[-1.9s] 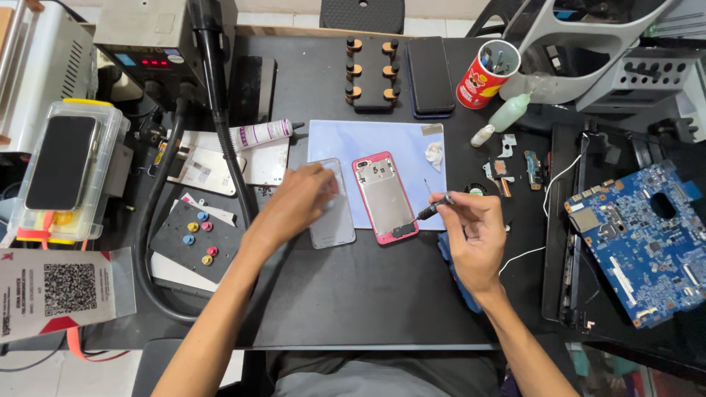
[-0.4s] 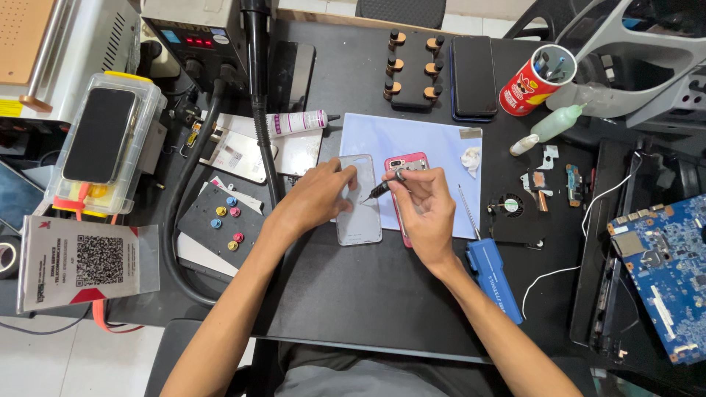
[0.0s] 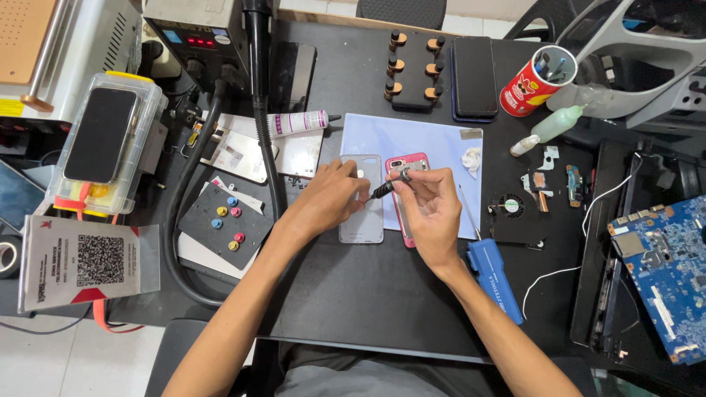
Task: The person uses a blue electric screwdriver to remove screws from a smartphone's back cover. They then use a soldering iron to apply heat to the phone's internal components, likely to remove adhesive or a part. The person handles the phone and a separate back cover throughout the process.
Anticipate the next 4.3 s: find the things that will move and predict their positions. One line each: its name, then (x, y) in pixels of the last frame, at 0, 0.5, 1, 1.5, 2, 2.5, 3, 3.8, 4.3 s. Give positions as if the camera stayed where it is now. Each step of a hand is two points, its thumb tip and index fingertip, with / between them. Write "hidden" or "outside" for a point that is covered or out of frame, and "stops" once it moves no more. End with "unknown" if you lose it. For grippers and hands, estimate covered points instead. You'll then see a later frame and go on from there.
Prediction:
black and silver precision screwdriver: (387, 186) (409, 184) (443, 181) (447, 179) (447, 182) (438, 226) (436, 228) stops
left hand: (357, 206)/(362, 199) (361, 200)/(359, 194) (398, 184)/(399, 200) (399, 181)/(398, 199) (400, 180)/(401, 198) (406, 200)/(411, 194) (389, 184)/(398, 177) (375, 169)/(381, 162) (349, 185)/(353, 184)
right hand: (399, 187)/(410, 177) (423, 184)/(440, 175) (460, 184)/(484, 178) (465, 183)/(492, 177) (460, 185)/(493, 183) (448, 226)/(456, 216) (434, 230)/(452, 222) stops

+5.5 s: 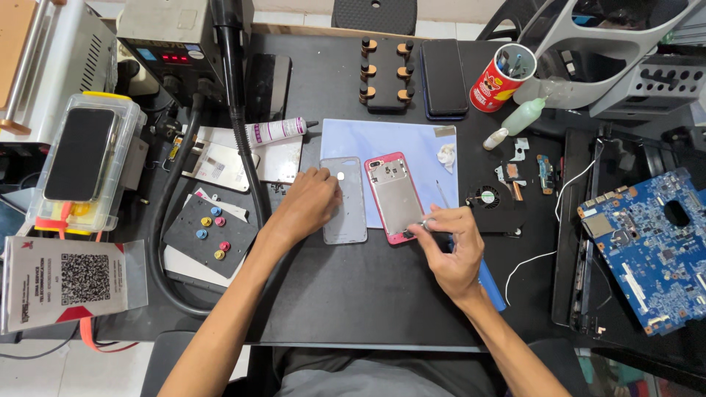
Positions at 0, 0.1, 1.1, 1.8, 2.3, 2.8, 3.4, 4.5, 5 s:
black and silver precision screwdriver: (416, 228) (415, 222) (412, 222) (435, 206) (432, 208) (431, 209) (404, 221) stops
left hand: (336, 197)/(333, 192) (334, 192)/(334, 191) (384, 197)/(384, 201) (389, 199)/(391, 213) (391, 203)/(398, 216) (392, 204)/(396, 218) (359, 172)/(373, 183) (341, 199)/(342, 192) (340, 194)/(340, 188)
right hand: (412, 225)/(431, 216) (416, 226)/(431, 216) (416, 226)/(432, 214) (451, 214)/(477, 211) (446, 216)/(470, 211) (444, 213)/(473, 212) (411, 226)/(416, 217) (399, 228)/(414, 218) (400, 229)/(409, 221)

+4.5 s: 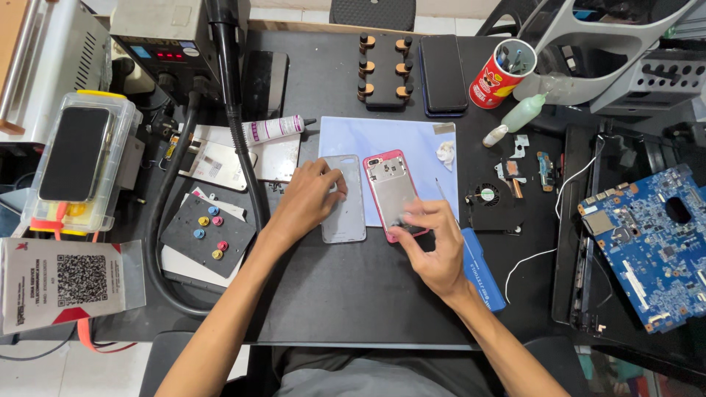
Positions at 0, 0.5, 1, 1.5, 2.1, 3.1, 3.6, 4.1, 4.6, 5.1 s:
black and silver precision screwdriver: (402, 223) (400, 223) (398, 220) (430, 202) (436, 200) (436, 204) (441, 210) stops
left hand: (338, 197)/(340, 190) (337, 192)/(337, 186) (354, 193)/(351, 188) (393, 215)/(383, 211) (396, 220)/(390, 213) (403, 232)/(396, 198) (391, 207)/(389, 198) (386, 199)/(384, 194) (355, 185)/(353, 183) (347, 200)/(346, 192)
right hand: (397, 226)/(411, 216) (397, 227)/(407, 219) (403, 222)/(413, 210) (446, 205)/(466, 198) (454, 199)/(475, 190) (448, 203)/(463, 193) (446, 210)/(454, 201) (446, 209)/(455, 201) (439, 210)/(455, 206) (438, 209)/(455, 205)

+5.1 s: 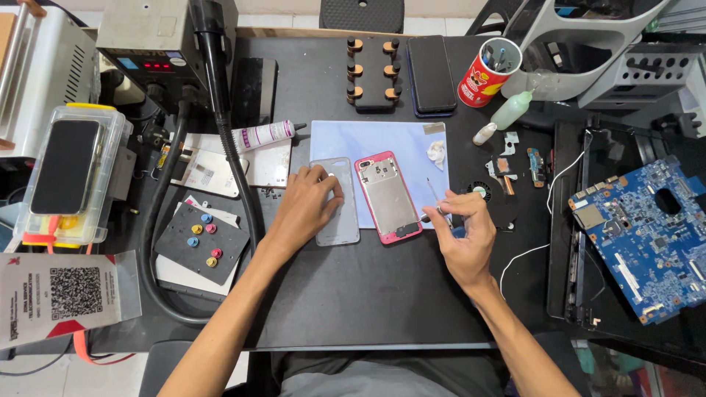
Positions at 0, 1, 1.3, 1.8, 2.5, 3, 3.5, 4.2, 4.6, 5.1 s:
left hand: (339, 201)/(338, 193) (360, 199)/(351, 193) (396, 227)/(397, 211) (396, 226)/(391, 223) (397, 217)/(404, 221) (403, 226)/(411, 207) (400, 226)/(404, 211) (398, 224)/(403, 211) (392, 218)/(397, 208) (336, 182)/(335, 176)
right hand: (430, 208)/(446, 203) (449, 203)/(464, 190) (450, 205)/(467, 190) (453, 206)/(475, 193) (457, 211)/(483, 200) (455, 211)/(481, 202) (450, 208)/(459, 198) (441, 210)/(449, 200) (431, 213)/(448, 204) (433, 209)/(449, 201)

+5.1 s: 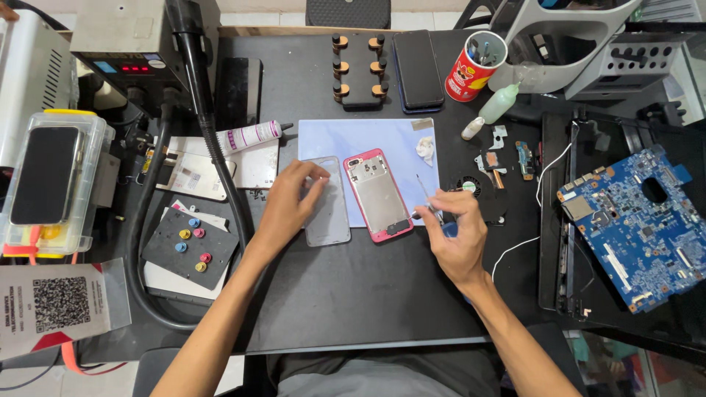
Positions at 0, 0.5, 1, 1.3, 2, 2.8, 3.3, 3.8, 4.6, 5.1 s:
left hand: (325, 182)/(324, 176) (333, 196)/(326, 189) (323, 189)/(323, 183) (311, 191)/(323, 180) (330, 192)/(325, 185) (332, 192)/(325, 187) (332, 192)/(325, 186) (331, 192)/(326, 186) (337, 194)/(333, 187) (349, 199)/(346, 191)

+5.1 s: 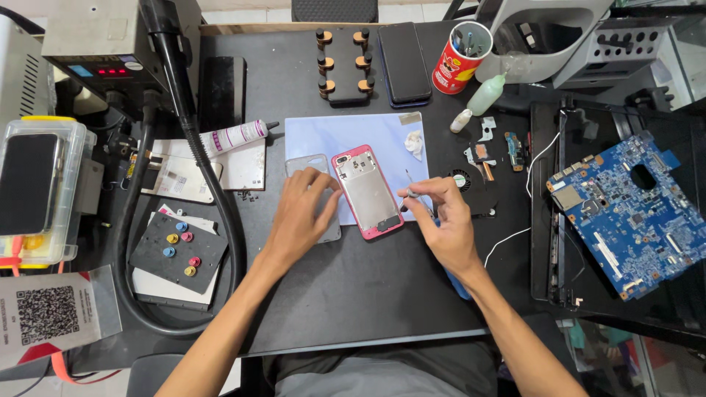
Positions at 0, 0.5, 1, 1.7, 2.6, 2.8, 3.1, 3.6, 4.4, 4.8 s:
black and silver precision screwdriver: (408, 201) (410, 201) (410, 199) (398, 176) (360, 158) stops
left hand: (339, 196)/(335, 188) (376, 226)/(375, 211) (380, 224)/(379, 221) (368, 221)/(363, 187) (370, 230)/(367, 197) (356, 222)/(358, 201) (279, 177)/(280, 172) (294, 203)/(292, 199) (304, 204)/(302, 196) (305, 201)/(300, 195)
right hand: (408, 203)/(417, 189) (424, 197)/(433, 182) (426, 197)/(436, 180) (410, 178)/(422, 162) (366, 157)/(374, 143) stops

